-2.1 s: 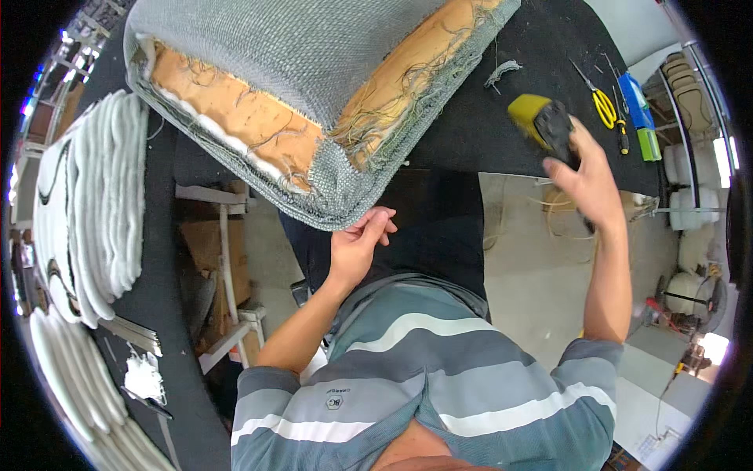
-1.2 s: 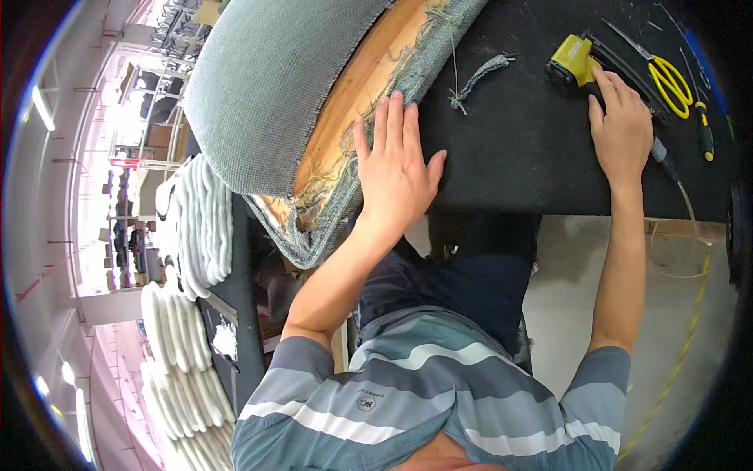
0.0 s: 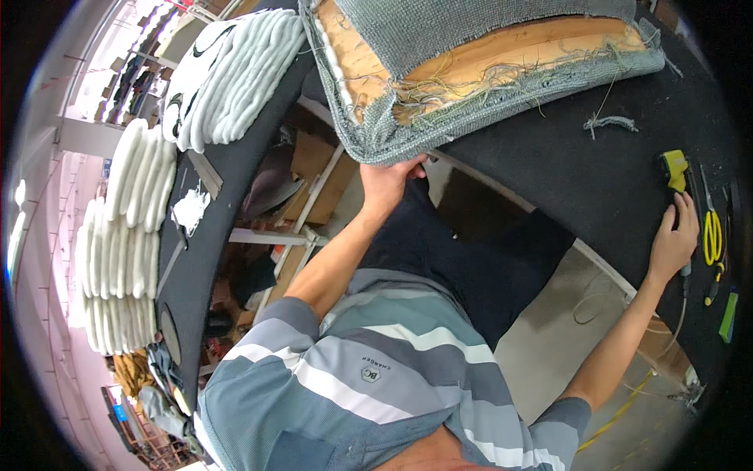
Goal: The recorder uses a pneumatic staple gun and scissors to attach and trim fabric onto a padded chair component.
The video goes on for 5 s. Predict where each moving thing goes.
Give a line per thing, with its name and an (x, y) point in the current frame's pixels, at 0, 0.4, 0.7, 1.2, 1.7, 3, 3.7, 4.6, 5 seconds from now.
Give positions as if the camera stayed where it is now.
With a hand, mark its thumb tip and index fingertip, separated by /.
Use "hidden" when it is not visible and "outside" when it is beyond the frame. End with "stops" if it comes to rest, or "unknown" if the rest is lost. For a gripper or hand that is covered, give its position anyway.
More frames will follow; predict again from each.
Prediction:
gray upholstered chair cushion: (459, 41) outside outside outside outside (420, 33) (447, 36) stops
yellow-handled scissors: (711, 224) (711, 224) (711, 224) (711, 224) (711, 224) (708, 204) hidden (494, 114) (483, 102)
left hand: (418, 155)/(414, 148) (373, 5)/(381, 19) outside outside outside (336, 146)/(335, 144) (388, 124)/(404, 129) (393, 129)/(402, 130) (393, 130)/(401, 130)
right hand: (675, 206)/(679, 193) (671, 210)/(676, 199) (671, 212)/(676, 201) (675, 208)/(678, 200) outside (703, 189)/(709, 165) (716, 205)/(722, 187) (486, 145)/(483, 109) (479, 132)/(477, 96)

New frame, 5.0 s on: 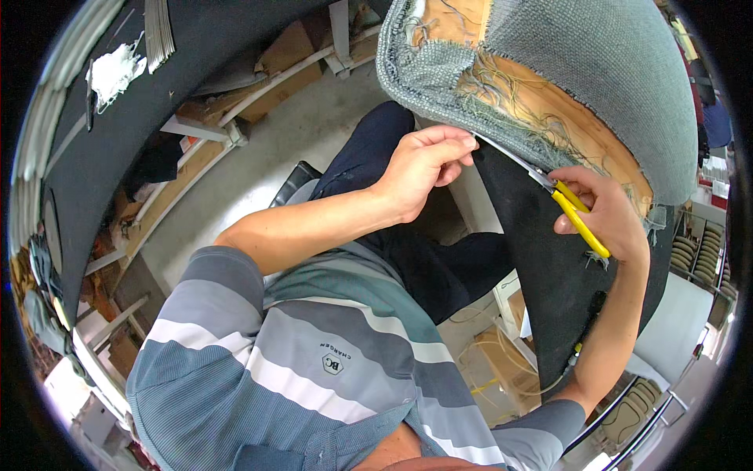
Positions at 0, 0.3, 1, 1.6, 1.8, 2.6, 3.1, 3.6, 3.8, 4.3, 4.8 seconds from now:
gray upholstered chair cushion: (559, 82) (559, 82) (559, 82) (559, 82) (559, 82) (565, 78) (562, 80) (572, 83) (575, 64) (599, 128) (593, 123)
yellow-handled scissors: (558, 192) (561, 190) (561, 189) (575, 240) (616, 295) (600, 344) stops
small gray fabric scrap: (598, 259) (598, 259) (598, 259) (598, 259) (598, 259) (598, 259) (598, 259) (584, 283) (564, 318) hidden hidden
right hand: (548, 230)/(557, 182) (550, 229)/(558, 183) (552, 228)/(560, 183) (567, 283)/(572, 231) (599, 320)/(616, 287) (603, 292)/(595, 288) (585, 178)/(565, 194) (577, 271)/(583, 275) (576, 300)/(581, 302) (594, 339)/(601, 330) (559, 319)/(575, 302)

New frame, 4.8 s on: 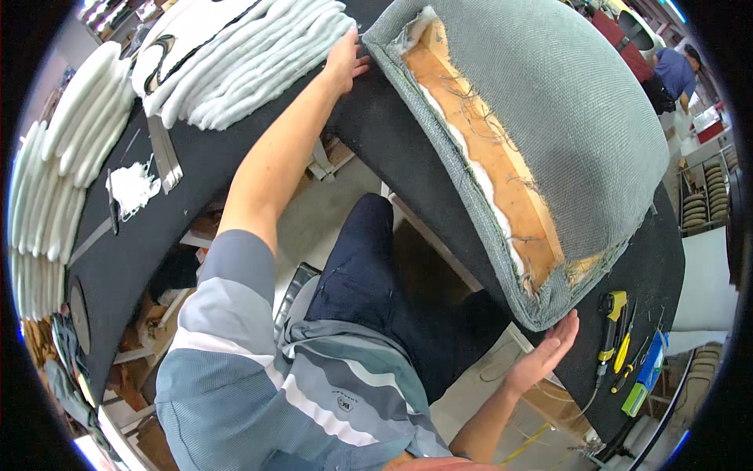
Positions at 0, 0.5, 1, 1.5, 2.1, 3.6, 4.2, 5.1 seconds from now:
gray upholstered chair cushion: (535, 147) (513, 145) (499, 199) (498, 160) (498, 160) (510, 155) (493, 167) (496, 157)
left hand: (350, 30)/(359, 38) (357, 28)/(376, 32) (241, 83)/(264, 79) (416, 246)/(429, 238) (552, 290)/(568, 286) (539, 284)/(552, 284) (539, 288)/(548, 289) (547, 286)/(563, 289)
right hand: (560, 337)/(575, 316) (548, 312)/(574, 303) (594, 377)/(606, 347) (570, 326)/(573, 321) (560, 317)/(564, 313) (558, 300)/(568, 298) stops

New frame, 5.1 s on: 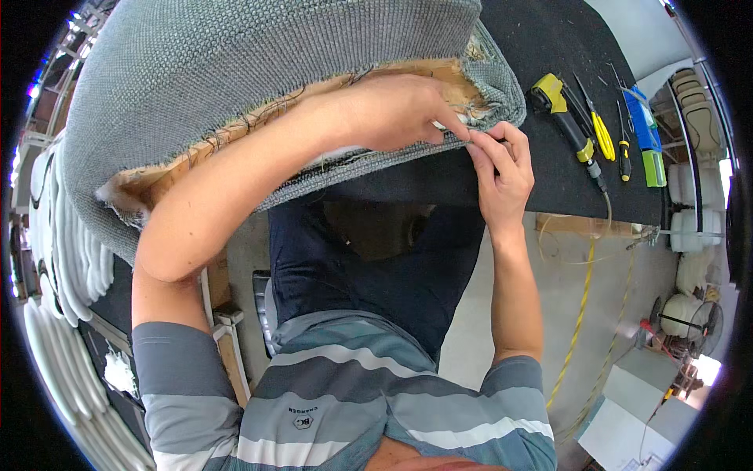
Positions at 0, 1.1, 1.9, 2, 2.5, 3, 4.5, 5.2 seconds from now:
gray upholstered chair cushion: (271, 82) (283, 69) (280, 75) (278, 76) (277, 71) (274, 82) (272, 97) (270, 102)
yellow and black pneumatic staple gun: (561, 112) (561, 112) (561, 112) (561, 112) (567, 115) (562, 199) (527, 207) (512, 205)
left hand: (438, 143)/(462, 129) (430, 154)/(461, 142) (429, 153)/(461, 141) (430, 152)/(463, 141) (432, 155)/(464, 144) (433, 156)/(458, 143) stops
right hand: (470, 146)/(474, 133) (511, 122)/(497, 154) (507, 133)/(500, 158) (542, 132)/(545, 134) (563, 131)/(573, 105) (544, 223)/(547, 215) (506, 242)/(507, 207) (492, 242)/(494, 205)

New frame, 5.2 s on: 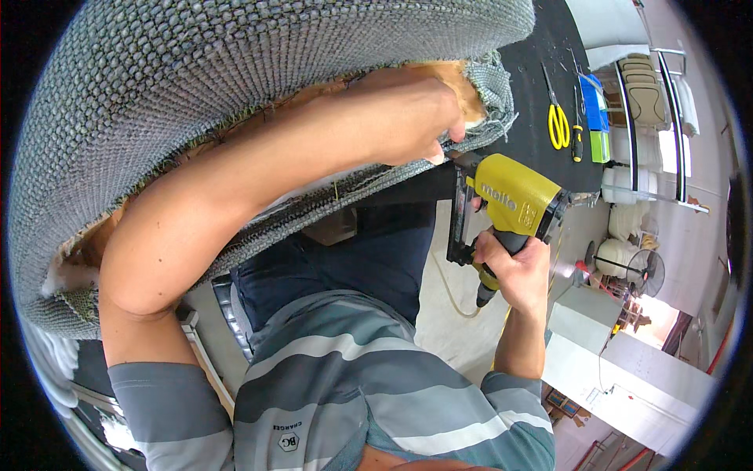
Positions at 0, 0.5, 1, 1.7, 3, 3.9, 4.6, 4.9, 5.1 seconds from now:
gray upholstered chair cushion: (241, 100) (236, 99) (230, 107) (225, 108) (274, 67) (274, 67) (277, 46) (276, 44) (280, 40)
yellow and black pneumatic staple gun: (509, 214) (506, 217) (500, 220) (496, 225) (535, 134) stops
left hand: (430, 153)/(448, 134) (421, 160)/(448, 128) (411, 162)/(437, 130) (398, 169)/(441, 126) (396, 212)/(430, 188) (378, 251)/(391, 239) (427, 104)/(431, 96) (433, 105)/(435, 98) (436, 106)/(436, 100)
right hand: (483, 240)/(484, 205) (478, 244)/(480, 211) (469, 249)/(472, 214) (464, 250)/(468, 216) (461, 141)/(445, 154) (476, 75)/(460, 85) (465, 77)/(454, 92) (464, 79)/(453, 96) (475, 74)/(462, 94)

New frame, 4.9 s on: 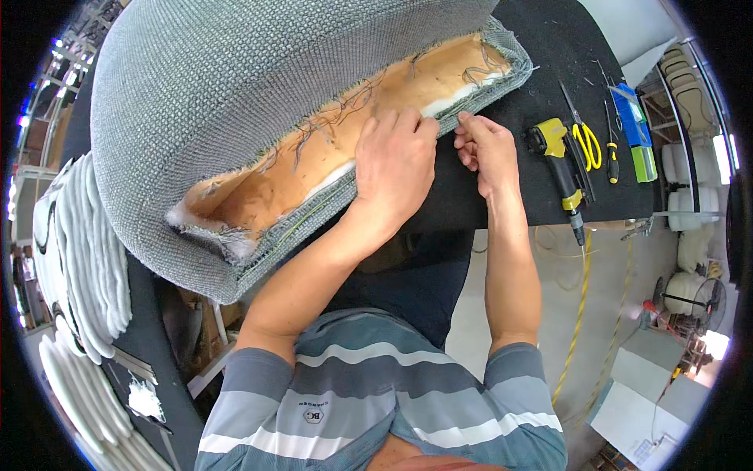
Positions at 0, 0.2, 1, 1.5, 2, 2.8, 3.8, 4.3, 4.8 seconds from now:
gray upholstered chair cushion: (282, 112) (284, 109) (296, 104) (294, 102) (285, 106) (280, 121) (284, 118) (280, 125) (276, 126)
yellow and black pneumatic staple gun: (559, 158) (559, 158) (559, 158) (559, 158) (558, 155) (567, 166) (543, 153) (537, 157) (533, 162)
left hand: (429, 142)/(428, 136) (430, 143)/(428, 137) (431, 140)/(432, 132) (432, 140)/(431, 132) (434, 140)/(443, 127) (435, 143)/(445, 128) (439, 148)/(441, 131) (440, 147)/(449, 129) (436, 150)/(444, 138)
right hand: (462, 113)/(457, 131) (474, 106)/(466, 127) (479, 122)/(465, 136) (545, 165)/(549, 157) (540, 171)/(551, 156) (549, 181)/(550, 167) (525, 169)/(519, 145) (520, 173)/(512, 149) (516, 178)/(509, 154)

